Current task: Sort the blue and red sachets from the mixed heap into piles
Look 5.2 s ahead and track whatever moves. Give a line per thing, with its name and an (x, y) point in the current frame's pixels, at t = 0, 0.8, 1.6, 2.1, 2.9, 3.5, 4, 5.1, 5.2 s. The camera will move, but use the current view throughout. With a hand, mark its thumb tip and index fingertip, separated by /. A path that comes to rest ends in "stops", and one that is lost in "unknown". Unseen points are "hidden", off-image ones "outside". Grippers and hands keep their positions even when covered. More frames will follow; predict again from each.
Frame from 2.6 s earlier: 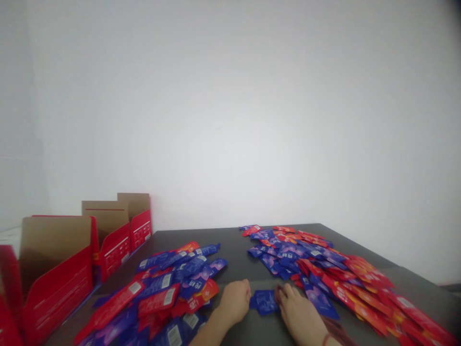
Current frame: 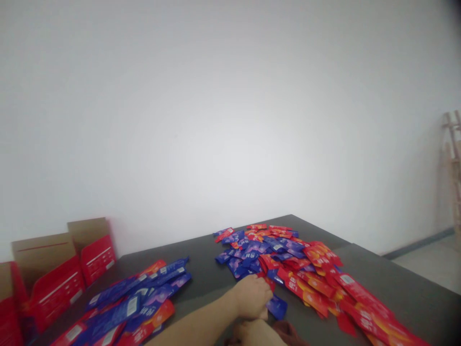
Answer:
blue sachet: (276, 306) (247, 302) (235, 309) (242, 307) (233, 311) (232, 310) (238, 307) (243, 307) (242, 305)
brown cloth: hidden (302, 318) (282, 319) (292, 319) (280, 320) (284, 318) (289, 318) (299, 325) (301, 322)
left hand: (267, 313)/(267, 301) (233, 314)/(230, 296) (233, 310)/(231, 315) (233, 310)/(237, 309) (229, 312)/(227, 315) (226, 310)/(227, 315) (229, 312)/(226, 314) (224, 314)/(227, 311) (224, 313)/(226, 311)

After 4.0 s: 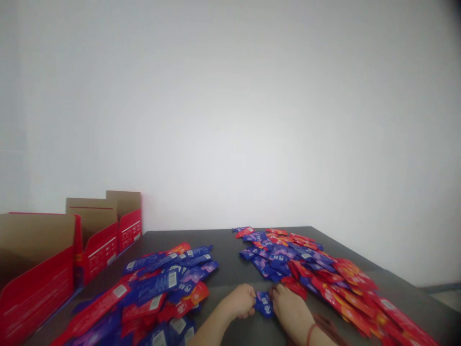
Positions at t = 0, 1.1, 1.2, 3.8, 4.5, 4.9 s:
blue sachet: (266, 304) (272, 304) (270, 303) (221, 283) stops
blue sachet: hidden hidden (249, 256) (249, 256) (249, 258) (278, 284)
brown cloth: (324, 327) (335, 337) (337, 334) hidden hidden (340, 329)
left hand: (257, 306)/(255, 308) (253, 307)/(256, 305) (253, 306)/(256, 304) (265, 287)/(256, 278) (253, 269)/(245, 260) (274, 290)/(267, 286)
right hand: (280, 301)/(272, 300) (296, 313)/(285, 306) (292, 306)/(284, 304) (294, 300)/(285, 302) stops

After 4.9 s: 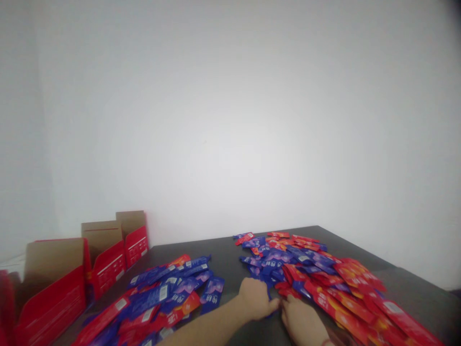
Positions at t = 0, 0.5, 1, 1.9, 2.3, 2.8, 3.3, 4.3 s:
blue sachet: (270, 290) (266, 313) (265, 319) (254, 322) (265, 319) (262, 319) (260, 317) (257, 319)
brown cloth: (336, 337) (339, 342) (337, 343) (317, 336) (335, 337) (330, 331) (325, 334) (324, 334)
left hand: (267, 297)/(262, 293) (253, 320)/(251, 294) (248, 323)/(252, 313) (247, 324)/(254, 314) (248, 326)/(256, 313) (249, 326)/(257, 310) (247, 325)/(257, 307) (248, 323)/(257, 306)
right hand: (287, 308)/(281, 310) (289, 304)/(284, 307) (283, 315)/(277, 314) (270, 319)/(262, 317) (292, 319)/(282, 308) (288, 323)/(276, 315) (284, 335)/(271, 330) (278, 323)/(267, 317)

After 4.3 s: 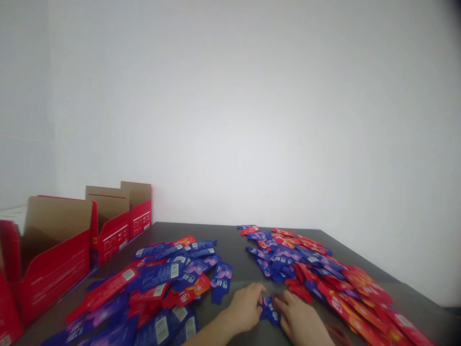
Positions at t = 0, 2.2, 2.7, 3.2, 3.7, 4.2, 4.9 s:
blue sachet: (270, 309) (220, 262) stops
blue sachet: (277, 272) (277, 272) (275, 265) (275, 286) (276, 307) (272, 307) (277, 306)
brown cloth: (336, 333) hidden hidden (303, 304) (358, 343) (338, 333) (346, 333)
left hand: (256, 310)/(266, 296) (281, 274)/(275, 265) (278, 268)/(271, 256) (277, 290)/(272, 296) (254, 308)/(255, 311) (257, 308)/(258, 306) (260, 308)/(259, 303)

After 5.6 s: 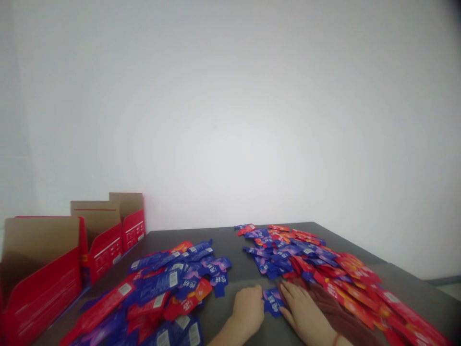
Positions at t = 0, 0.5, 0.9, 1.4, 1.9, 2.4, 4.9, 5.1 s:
blue sachet: (274, 301) (276, 301) (272, 299) (271, 299) (270, 295) (277, 300) (213, 257) (213, 257)
blue sachet: hidden hidden hidden hidden hidden (262, 262) (260, 252) (261, 255)
brown cloth: (335, 313) (339, 315) (327, 314) (327, 313) (323, 311) (340, 313) hidden (328, 307)
left hand: (261, 302)/(260, 299) (261, 303)/(260, 299) (260, 302)/(260, 302) (260, 302)/(260, 300) (259, 300)/(260, 299) (259, 300)/(260, 299) (252, 252)/(255, 250) (251, 251)/(252, 254)
right hand: (282, 308)/(278, 287) (284, 304)/(282, 288) (283, 327)/(271, 305) (281, 327)/(268, 308) (292, 334)/(264, 307) (294, 302)/(277, 285) unknown

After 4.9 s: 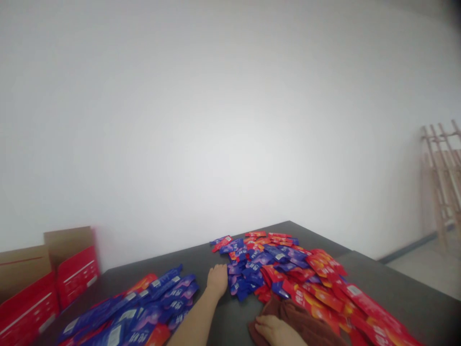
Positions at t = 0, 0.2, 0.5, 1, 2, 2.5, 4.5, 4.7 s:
blue sachet: (233, 270) (233, 274) (235, 294) (244, 333) (239, 340) (236, 338) hidden (239, 327)
brown cloth: hidden (301, 321) (312, 330) (317, 332) (293, 325) (286, 323) (302, 321) (297, 320)
left hand: (224, 273)/(229, 269) (222, 272)/(225, 274) (229, 311)/(233, 311) outside/(230, 335) outside (227, 345)/outside unknown

